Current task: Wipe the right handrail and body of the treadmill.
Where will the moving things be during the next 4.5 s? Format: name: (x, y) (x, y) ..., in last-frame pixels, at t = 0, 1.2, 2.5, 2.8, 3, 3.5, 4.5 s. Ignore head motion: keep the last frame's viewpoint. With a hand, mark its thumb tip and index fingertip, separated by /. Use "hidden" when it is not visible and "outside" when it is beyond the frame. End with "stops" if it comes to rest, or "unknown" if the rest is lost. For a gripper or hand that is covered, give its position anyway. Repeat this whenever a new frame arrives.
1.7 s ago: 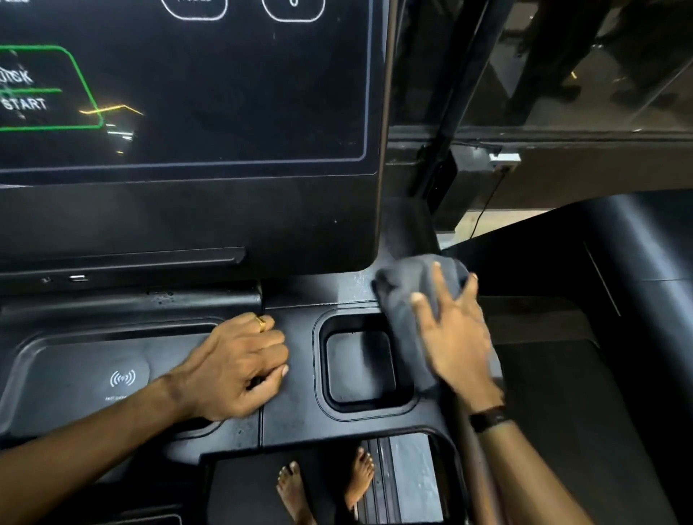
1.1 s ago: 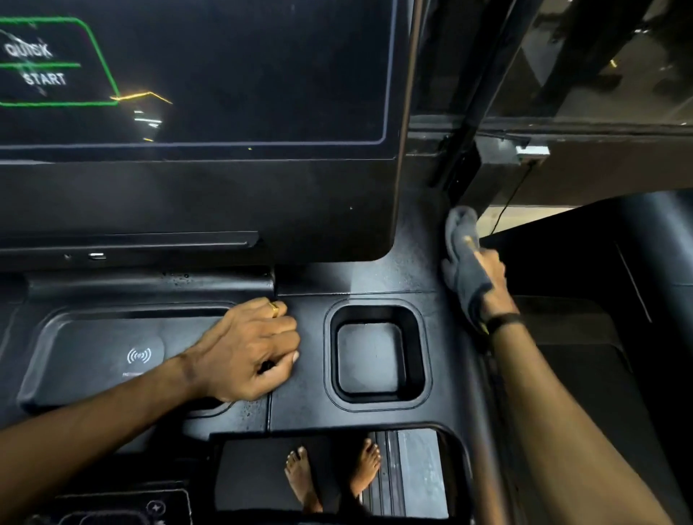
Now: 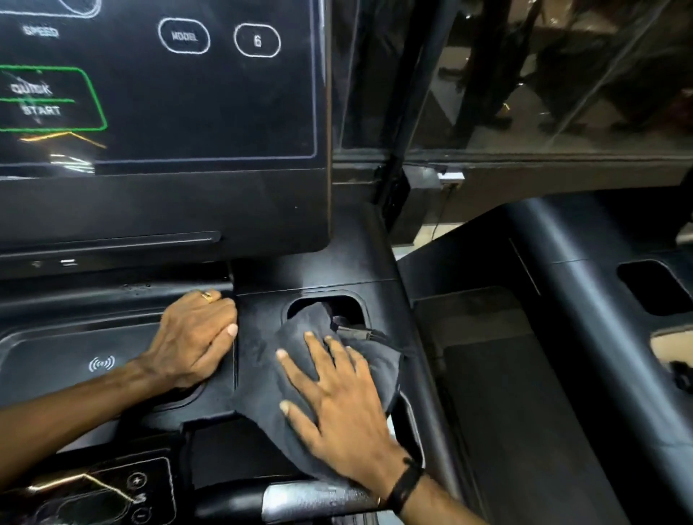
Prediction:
gray cleaning cloth: (314, 384) (349, 343) (421, 317) (401, 373) (407, 330) (396, 340) (411, 367)
left hand: (235, 311)/(219, 331) (237, 313)/(224, 329) (241, 322)/(225, 336) (244, 318)/(229, 331) (243, 318)/(228, 331) (245, 322)/(228, 333) (249, 321)/(231, 333)
right hand: (287, 395)/(286, 346) (294, 339)/(316, 301) (406, 292)/(413, 293) (375, 346)/(408, 323) (399, 297)/(412, 287) (386, 302)/(404, 291) (389, 332)/(412, 322)

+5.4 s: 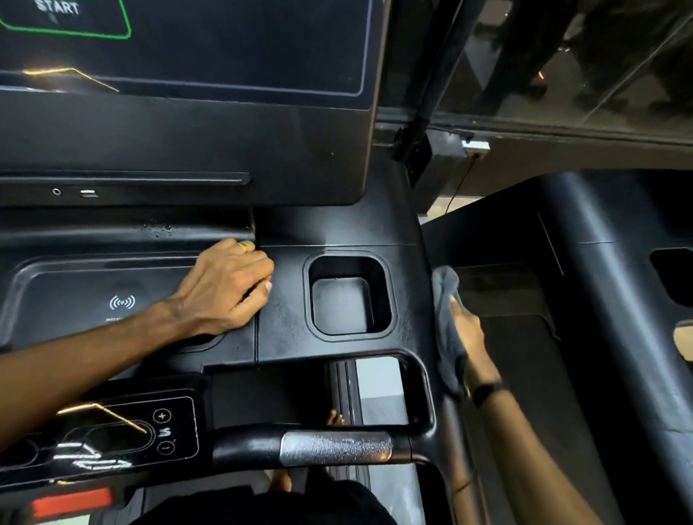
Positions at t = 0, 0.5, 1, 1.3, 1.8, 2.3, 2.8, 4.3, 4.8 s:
gray cleaning cloth: (447, 327) (414, 260) (440, 306) (435, 354) (406, 268) (299, 265) (237, 284) (181, 304) (39, 314)
left hand: (268, 276)/(250, 283) (269, 279)/(251, 284) (268, 281)/(251, 286) (266, 281)/(250, 286) (264, 280)/(249, 286) (171, 282)/(138, 301) outside outside outside
right hand: (448, 297)/(446, 306) (413, 248)/(430, 236) (440, 276)/(441, 278) (441, 320)/(457, 311) (383, 245)/(406, 223) (263, 274)/(257, 246) (181, 260)/(211, 219) (164, 358)/(128, 314) outside

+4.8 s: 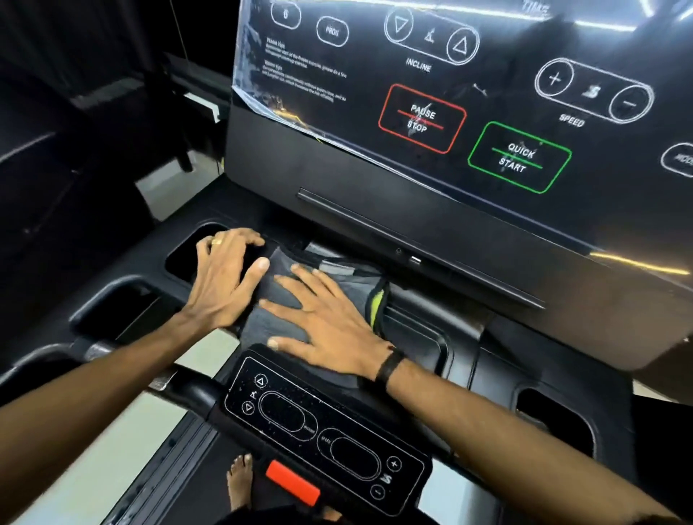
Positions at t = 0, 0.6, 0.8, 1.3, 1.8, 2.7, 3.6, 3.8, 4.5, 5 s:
gray cleaning cloth: (316, 314) (436, 388) (390, 350) (309, 278) (312, 286) (329, 316) (309, 323) (334, 310) (327, 290) (323, 288)
left hand: (261, 255)/(260, 245) (259, 260)/(265, 254) (245, 253)/(253, 247) (224, 240)/(234, 236) (227, 240)/(238, 237) (235, 244)/(245, 243) (237, 245)/(246, 246) (239, 246)/(247, 246) (245, 251)/(252, 249) (239, 250)/(249, 247)
right hand: (272, 333)/(267, 293) (400, 430)/(384, 371) (358, 390)/(340, 347) (272, 281)/(283, 259) (269, 289)/(288, 269) (286, 308)/(313, 295) (273, 343)/(283, 319) (292, 302)/(316, 286) (276, 273)/(304, 259) (280, 277)/(302, 262)

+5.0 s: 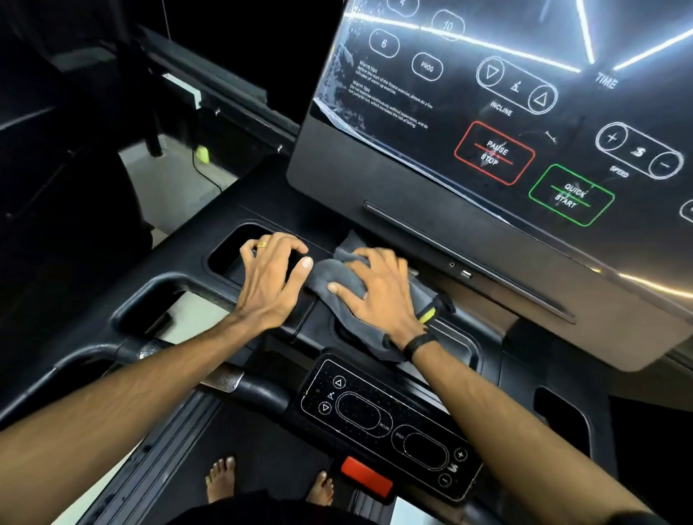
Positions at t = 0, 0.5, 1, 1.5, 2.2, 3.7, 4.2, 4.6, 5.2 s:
gray cleaning cloth: (370, 294) (483, 372) (407, 346) (360, 299) (461, 377) (354, 315) (332, 312) (290, 292) (246, 281)
left hand: (303, 256)/(303, 252) (308, 261)/(310, 259) (302, 255)/(306, 257) (297, 254)/(300, 259) (304, 257)/(304, 267) (306, 256)/(304, 268) (277, 250)/(283, 260) (161, 218)/(175, 227) (145, 244)/(153, 252)
right hand: (333, 283)/(346, 269) (448, 349)/(458, 339) (367, 362)/(368, 338) (319, 284)/(342, 269) (413, 372)/(427, 349) (308, 328)/(330, 301) (282, 339)/(305, 303) (255, 337)/(246, 295) (192, 302)/(182, 268)

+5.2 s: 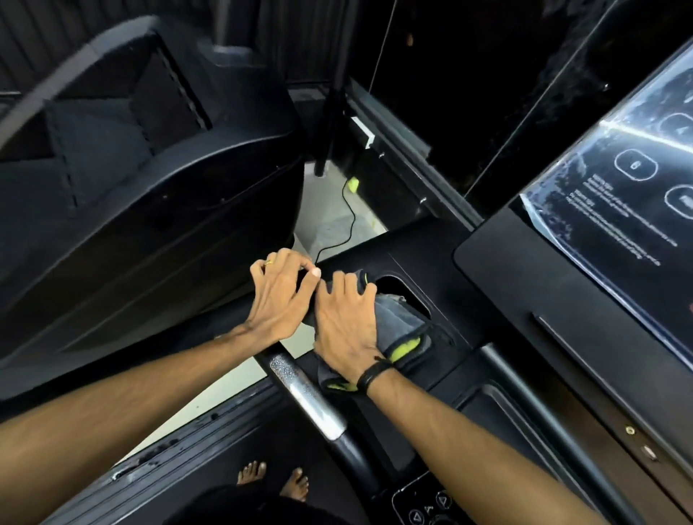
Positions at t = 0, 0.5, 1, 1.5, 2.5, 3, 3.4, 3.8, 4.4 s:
gray cleaning cloth: (374, 330) (435, 371) (440, 359) (428, 278) (380, 328) (367, 311) (386, 298) (429, 346) (409, 247)
left hand: (314, 270)/(313, 275) (317, 247)/(314, 252) (328, 259)/(330, 261) (328, 256)/(333, 254) (318, 249)/(323, 236) stops
right hand: (322, 329)/(328, 296) (391, 378)/(413, 327) (409, 326)/(462, 305) (408, 250)/(448, 237) (350, 295)/(372, 302) (342, 267)/(366, 310) (370, 244)/(400, 296) (386, 316)/(447, 305) (377, 228)/(408, 216)

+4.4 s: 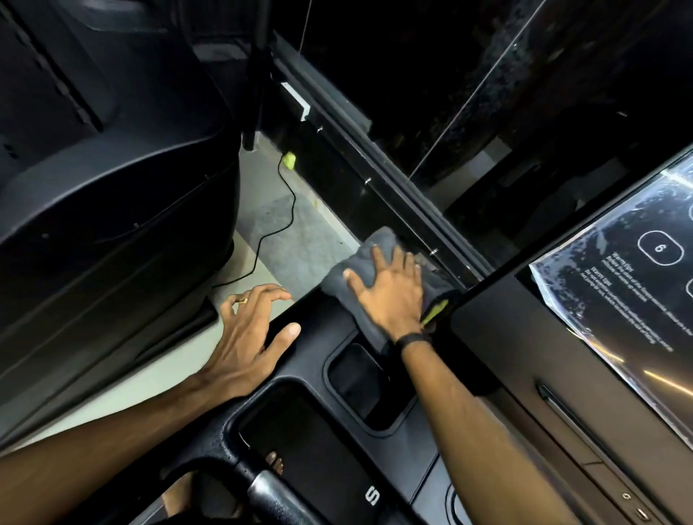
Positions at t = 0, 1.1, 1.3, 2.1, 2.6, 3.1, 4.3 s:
gray cleaning cloth: (386, 287) (400, 314) (393, 257) (345, 282) (384, 281) (266, 380) (309, 353)
left hand: (293, 322)/(290, 297) (286, 314)/(280, 289) (284, 311)/(277, 285) (220, 299)/(222, 282) (202, 294)/(206, 282) (206, 296)/(208, 281) (247, 344)/(217, 361)
right hand: (349, 270)/(379, 247) (383, 294)/(400, 276) (362, 252)/(385, 248) (304, 282)/(328, 281) (366, 270)/(386, 260) (219, 377)/(241, 356) (267, 326)/(296, 309)

